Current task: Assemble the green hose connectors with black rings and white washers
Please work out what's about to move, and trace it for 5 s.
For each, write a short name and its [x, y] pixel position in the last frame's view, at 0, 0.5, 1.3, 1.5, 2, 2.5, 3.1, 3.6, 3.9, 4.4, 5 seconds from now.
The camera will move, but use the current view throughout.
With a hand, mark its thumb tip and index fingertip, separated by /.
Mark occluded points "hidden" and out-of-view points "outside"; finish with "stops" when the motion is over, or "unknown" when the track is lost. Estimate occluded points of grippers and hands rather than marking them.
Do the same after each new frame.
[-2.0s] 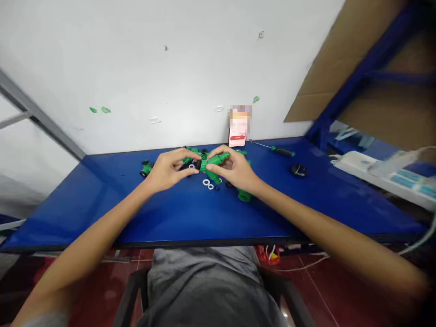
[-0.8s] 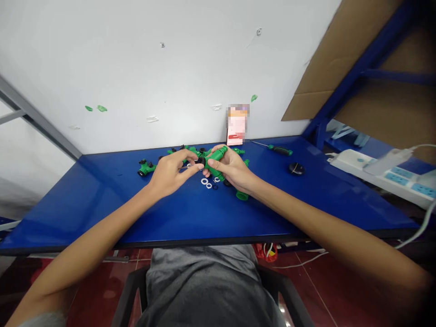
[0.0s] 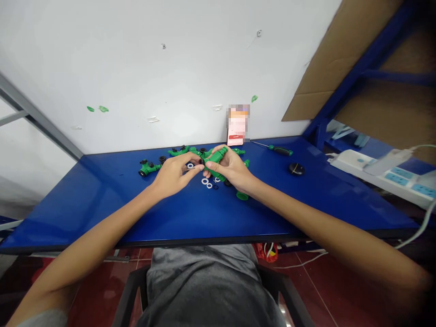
green Y-shaped hose connector: [215, 163] [214, 165] [212, 167] [212, 167] [211, 167] [217, 161] [217, 156] [218, 150] [213, 155] stops
small purple-handled screwdriver: hidden [187, 188] hidden hidden hidden [177, 175] [177, 180] stops
thin black O-ring: [216, 188] [216, 188] [216, 188] [216, 188] [216, 188] [216, 188] [202, 168] [189, 150] [194, 152] [197, 152] [197, 157]
left hand: [203, 166]/[200, 165] [200, 174]/[203, 163] [205, 175]/[203, 170] [206, 176]/[201, 174] [203, 177]/[197, 173] [170, 179]/[172, 181] [216, 188]/[216, 188] [189, 149]/[188, 146] [195, 153]/[192, 152] [196, 152]/[195, 153] [198, 160]/[198, 154]
right hand: [205, 164]/[215, 154] [205, 167]/[212, 159] [207, 162]/[210, 161] [205, 166]/[209, 163] [199, 174]/[205, 164] [208, 169]/[211, 160] [208, 163]/[209, 154] [212, 155]/[214, 148] [205, 165]/[209, 156] [207, 164]/[209, 155] [207, 165]/[208, 158]

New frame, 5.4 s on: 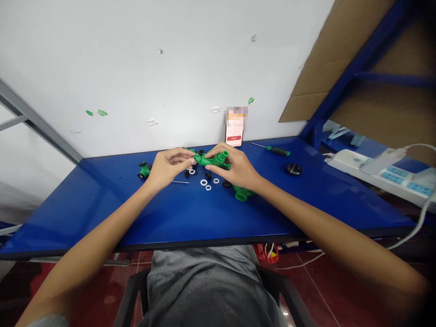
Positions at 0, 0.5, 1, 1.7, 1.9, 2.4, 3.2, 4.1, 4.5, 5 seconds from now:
left hand: [196, 161]/[195, 158] [197, 164]/[194, 159] [197, 165]/[196, 162] [197, 167]/[197, 161] [195, 166]/[197, 160] [197, 167]/[196, 153] [194, 168]/[193, 164] [211, 188]/[214, 188] [200, 174]/[201, 171] [192, 169]/[197, 170]
right hand: [206, 167]/[206, 161] [207, 168]/[206, 161] [208, 168]/[205, 162] [210, 168]/[205, 163] [209, 168]/[205, 164] [209, 165]/[207, 159] [206, 167]/[208, 156] [214, 161]/[212, 153] [214, 159]/[214, 152] [213, 164]/[210, 155]

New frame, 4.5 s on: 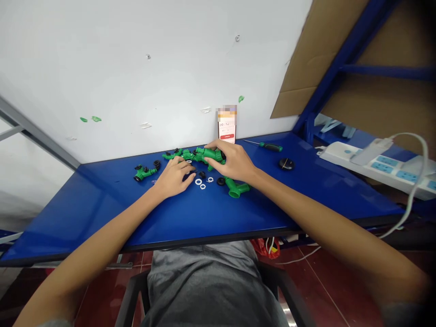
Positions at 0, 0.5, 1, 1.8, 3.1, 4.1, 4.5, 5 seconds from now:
green Y-shaped hose connector: [211, 155] [208, 159] [206, 161] [205, 165] [207, 164] [206, 167] [206, 167] [208, 173]
thin black O-ring: hidden hidden [182, 157] [190, 161] [191, 160] [192, 166] [191, 166] [191, 170]
left hand: [194, 174]/[196, 171] [187, 170]/[192, 170] [184, 155]/[185, 158] [190, 161]/[193, 157] [193, 164]/[191, 160] [193, 170]/[193, 164] [193, 171]/[193, 163] [193, 175]/[192, 169]
right hand: [206, 159]/[206, 151] [205, 163]/[202, 155] [204, 167]/[200, 159] [202, 171]/[198, 163] [204, 170]/[200, 162] [203, 169]/[198, 165] [204, 170]/[198, 165] [204, 176]/[197, 168]

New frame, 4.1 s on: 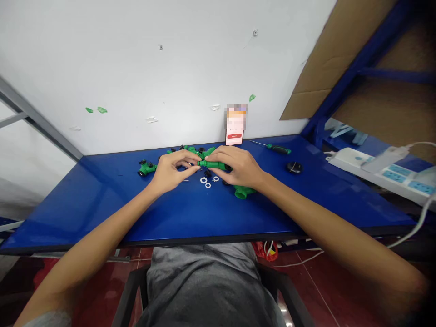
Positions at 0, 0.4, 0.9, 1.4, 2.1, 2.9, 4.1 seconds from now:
green Y-shaped hose connector: [214, 165] [214, 165] [217, 172] [215, 168] [211, 169] [199, 165] [204, 168]
left hand: [200, 168]/[201, 162] [200, 169]/[201, 161] [201, 173]/[201, 167] [202, 172]/[199, 161] [201, 174]/[200, 169] [189, 172]/[187, 169] [195, 173]/[208, 169]
right hand: [211, 168]/[205, 164] [212, 168]/[206, 163] [212, 174]/[206, 167] [215, 167]/[205, 164] [208, 174]/[203, 167] [192, 174]/[189, 167] [198, 170]/[194, 169]

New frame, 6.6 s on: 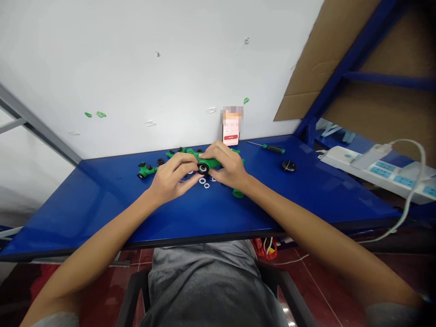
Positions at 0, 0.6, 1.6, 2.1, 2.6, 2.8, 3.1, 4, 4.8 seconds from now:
green Y-shaped hose connector: [206, 164] [204, 172] [208, 164] [205, 164] [207, 168] [208, 164] [210, 162] [201, 178] [204, 185]
left hand: [199, 174]/[199, 170] [204, 186]/[217, 189] [198, 171]/[201, 162] [200, 171]/[198, 165] [200, 175]/[203, 167] [200, 172]/[201, 161] [203, 170]/[202, 156] [205, 186]/[203, 169] [203, 193]/[203, 178]
right hand: [206, 163]/[200, 160] [204, 178]/[204, 170] [202, 164]/[198, 160] [198, 166]/[198, 166] [199, 169]/[198, 167] [202, 165]/[199, 164] [204, 162]/[202, 158] [193, 184]/[195, 175] [197, 184]/[194, 180]

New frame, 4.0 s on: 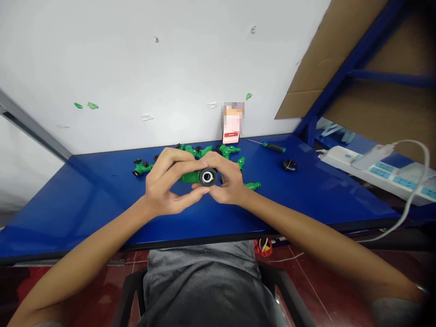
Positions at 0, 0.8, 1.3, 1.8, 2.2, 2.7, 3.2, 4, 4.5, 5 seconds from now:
green Y-shaped hose connector: [202, 176] [206, 184] [202, 183] [201, 181] [201, 181] [203, 184] [200, 190] [205, 192] [204, 162] [205, 160]
left hand: [208, 185]/[206, 166] [205, 193]/[206, 177] [212, 188]/[206, 173] [211, 187]/[203, 170] [210, 184]/[198, 172] [201, 182]/[208, 175] [201, 186]/[206, 178] [203, 197]/[205, 177] [195, 168]/[196, 156] [193, 170]/[193, 161]
right hand: [193, 183]/[196, 173] [198, 183]/[195, 179] [199, 193]/[194, 179] [193, 191]/[195, 178] [199, 190]/[194, 182] [200, 191]/[197, 184] [200, 196]/[193, 188] [210, 205]/[200, 195] [196, 168]/[200, 163] [195, 169]/[198, 160]

